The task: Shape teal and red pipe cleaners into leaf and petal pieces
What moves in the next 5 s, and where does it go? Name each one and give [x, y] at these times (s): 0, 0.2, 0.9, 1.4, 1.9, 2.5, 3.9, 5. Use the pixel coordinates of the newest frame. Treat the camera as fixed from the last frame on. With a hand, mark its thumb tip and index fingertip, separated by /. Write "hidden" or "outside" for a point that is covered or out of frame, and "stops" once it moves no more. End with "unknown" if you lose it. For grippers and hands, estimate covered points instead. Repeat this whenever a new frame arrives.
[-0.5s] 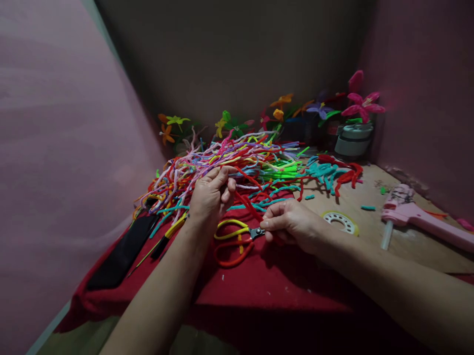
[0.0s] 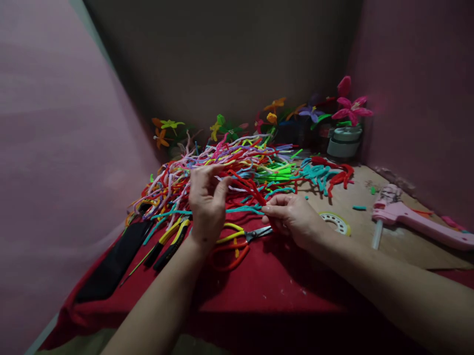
red pipe cleaner: [253, 192] [258, 199] [248, 206] [254, 193] [248, 206] [270, 189] [264, 203] [272, 209]
left hand: [231, 178]/[223, 170] [258, 192]/[254, 188] [238, 178]/[239, 181] [265, 197]/[257, 209] [243, 184]/[240, 191] [280, 216]/[276, 223] [262, 198]/[258, 192] [261, 217]/[261, 220]
right hand: [260, 208]/[269, 212] [261, 209]/[268, 215] [257, 220]/[263, 225] [262, 207]/[267, 214] [256, 221]/[263, 226] [268, 195]/[270, 196] [261, 206]/[270, 209] [266, 221]/[270, 222]

